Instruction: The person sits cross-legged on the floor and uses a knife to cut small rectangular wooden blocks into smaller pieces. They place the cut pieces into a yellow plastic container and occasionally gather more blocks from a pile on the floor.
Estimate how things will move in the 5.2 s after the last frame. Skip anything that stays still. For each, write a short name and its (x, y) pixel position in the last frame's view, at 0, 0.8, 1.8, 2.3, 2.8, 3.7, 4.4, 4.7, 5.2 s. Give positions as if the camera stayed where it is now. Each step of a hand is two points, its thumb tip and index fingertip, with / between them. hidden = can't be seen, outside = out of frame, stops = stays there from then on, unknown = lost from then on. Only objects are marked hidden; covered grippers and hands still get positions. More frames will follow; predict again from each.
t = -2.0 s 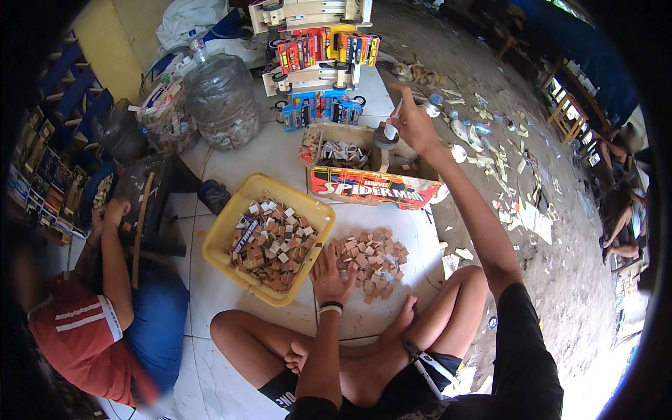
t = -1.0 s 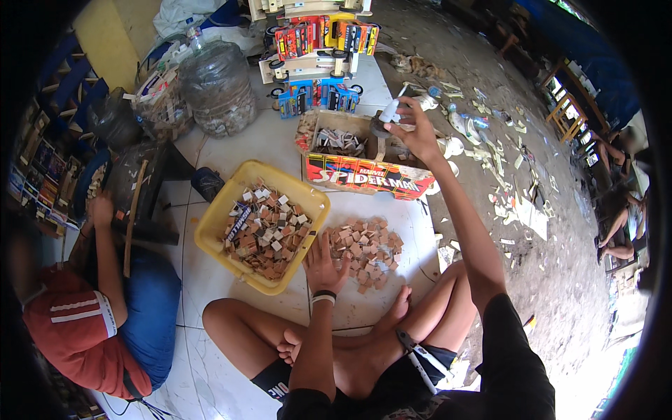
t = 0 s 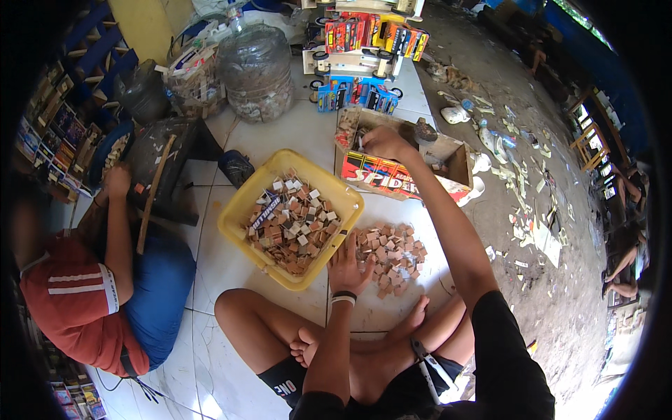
handful of small wooden squares: (391, 256) (386, 257) (371, 247) (379, 241) (460, 153) (439, 165) stops
handful of small wooden squares: hidden hidden hidden hidden hidden (398, 269) (384, 248) (382, 245) (381, 240)
left hand: (373, 258)/(351, 231) (381, 266)/(351, 230) (360, 238)/(367, 227) (367, 230)/(380, 222) (450, 134)/(460, 135) (373, 329)/(389, 280) (375, 230)/(363, 203) (375, 224)/(373, 209) (376, 244)/(364, 228)
right hand: (365, 153)/(361, 149) (410, 222)/(413, 213) (386, 232)/(378, 230) (396, 224)/(388, 227) (479, 144)/(468, 140) (419, 266)/(429, 244) (400, 260)/(409, 231) (394, 226)/(397, 212) (396, 230)/(393, 220)

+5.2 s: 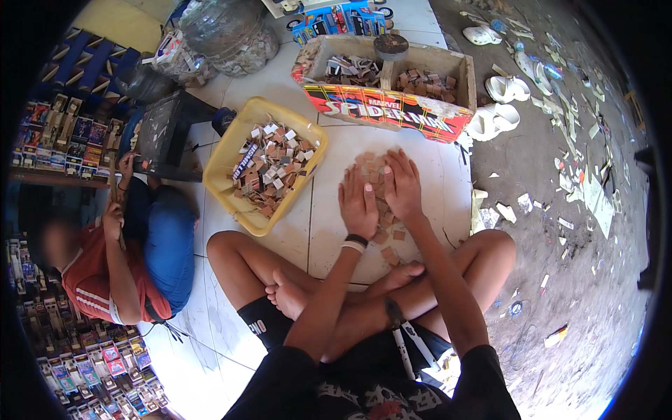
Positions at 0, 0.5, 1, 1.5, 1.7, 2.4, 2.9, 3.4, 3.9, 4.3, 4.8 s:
handful of small wooden squares: (375, 178) (377, 183) (387, 203) (390, 189) (395, 192) (396, 185) (423, 155) (449, 69) (428, 84) stops
handful of small wooden squares: hidden hidden hidden hidden hidden hidden hidden hidden (403, 241) (391, 245) (388, 230)
left hand: (366, 183)/(357, 166) (348, 175)/(362, 163) (337, 164)/(352, 161) (385, 182)/(384, 167) (386, 184)/(382, 173) (380, 171)/(390, 172) (408, 128)/(413, 136) (445, 49)/(446, 55) (439, 93)/(436, 77) (367, 285)/(379, 227) (378, 261)/(377, 199)
right hand: (390, 167)/(390, 155) (389, 164)/(381, 160) (403, 157)/(397, 154) (392, 180)/(400, 163) (399, 177)/(400, 166) (403, 168)/(391, 170) (431, 134)/(414, 138) (464, 54)/(454, 50) (470, 83)/(470, 68) (400, 261)/(375, 219) (402, 261)/(386, 212)

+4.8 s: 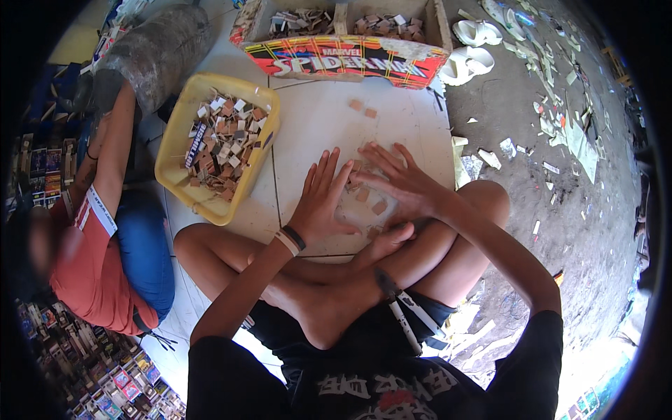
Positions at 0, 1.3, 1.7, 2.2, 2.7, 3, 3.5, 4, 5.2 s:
handful of small wooden squares: (364, 191) (376, 139) (378, 145) (395, 139) (393, 6) (388, 25) (388, 25) hidden hidden
left hand: (359, 226)/(347, 159) (364, 137)/(359, 115) (353, 125)/(374, 119) (373, 107)/(392, 105) outside (230, 127)/(244, 131) (195, 245)/(203, 244) (200, 242)/(206, 241) (204, 238)/(213, 239)
right hand: (385, 223)/(358, 172) (396, 121)/(394, 112) (402, 118)/(383, 118) (428, 114)/(415, 112) outside (474, 61)/(464, 60) (315, 193)/(317, 196) (219, 1)/(221, 9) (181, 76)/(195, 67)

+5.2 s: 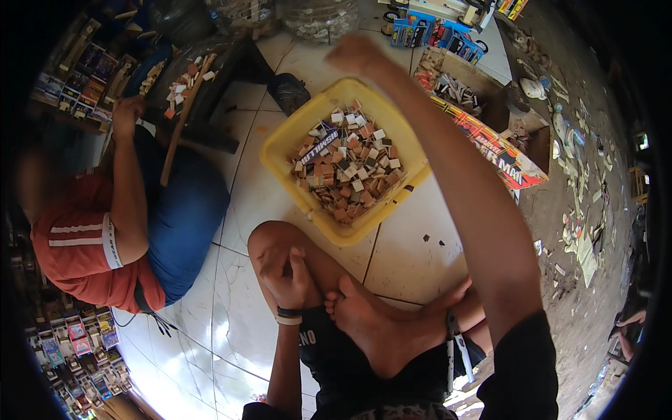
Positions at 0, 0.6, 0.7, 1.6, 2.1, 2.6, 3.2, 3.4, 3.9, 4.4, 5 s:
black cigarette pack: hidden hidden hidden (332, 155) (457, 76) (462, 92) stops
left hand: (296, 248)/(301, 252) (306, 243)/(305, 252) (307, 244)/(305, 252) (305, 243)/(305, 244) (304, 241)/(303, 243) (308, 240)/(307, 247) (312, 242)/(310, 245) (318, 243)/(307, 230) (334, 233)/(313, 205) (310, 193)/(307, 181) (309, 190)/(307, 179)
right hand: (321, 66)/(335, 66) (390, 173)/(382, 163) (364, 158)/(353, 143) (337, 153)/(333, 137) (474, 79)/(477, 69) (336, 168)/(328, 150) (352, 213)/(321, 182) (372, 211)/(330, 176) (362, 216)/(324, 189) (358, 209)/(321, 176) (359, 205)/(332, 187)

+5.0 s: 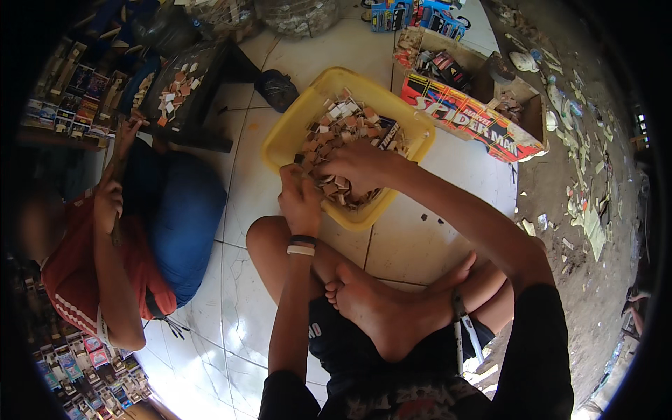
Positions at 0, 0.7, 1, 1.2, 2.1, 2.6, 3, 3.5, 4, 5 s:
handful of wooden squares with pins: (336, 178) (429, 167) (433, 206) (432, 209) (425, 209) stops
small bunch of white-faced wooden squares: hidden hidden hidden hidden (412, 216) (371, 226) (410, 252) (385, 267) stops
left hand: (302, 180)/(299, 169) (298, 182)/(296, 168) (294, 182)/(293, 171) (284, 180)/(283, 169) (409, 221)/(415, 205) (385, 232)/(380, 216) (398, 238)/(409, 230) (382, 245)/(387, 254) (379, 249)/(381, 257) (380, 248)/(385, 251)
right hand: (354, 190)/(326, 175) (415, 195)/(406, 159) (431, 222)/(429, 196) (436, 219)/(430, 198) (436, 239)/(443, 219) (443, 207)/(441, 195) (422, 244)/(425, 224) (458, 211)/(459, 203) (435, 221)/(443, 212) (440, 224)/(443, 212)

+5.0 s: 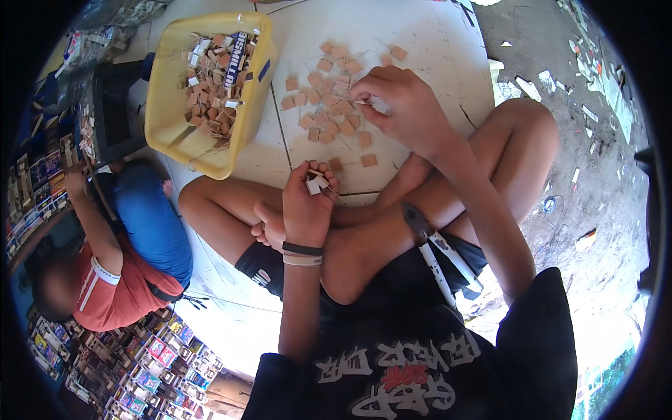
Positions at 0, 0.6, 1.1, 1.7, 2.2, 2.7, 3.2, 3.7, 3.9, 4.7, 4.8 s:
small bunch of white-faced wooden squares: (317, 183) (306, 209) (172, 137) hidden hidden hidden hidden hidden hidden hidden hidden
left hand: (305, 164)/(313, 165) (294, 178)/(304, 190) (138, 145)/(153, 128) (230, 139)/(217, 114) (229, 134)/(222, 120) (191, 119)/(178, 101) (245, 94)/(208, 58) (244, 109)/(223, 68) (246, 108)/(223, 71) (250, 115)/(227, 74) (250, 113)/(226, 76)
right hand: (366, 109)/(360, 92) (372, 82)/(370, 72) (364, 102)/(361, 84) (378, 97)/(364, 86) (405, 80)/(388, 56) (433, 40)/(444, 18) (430, 39)/(445, 19) stops

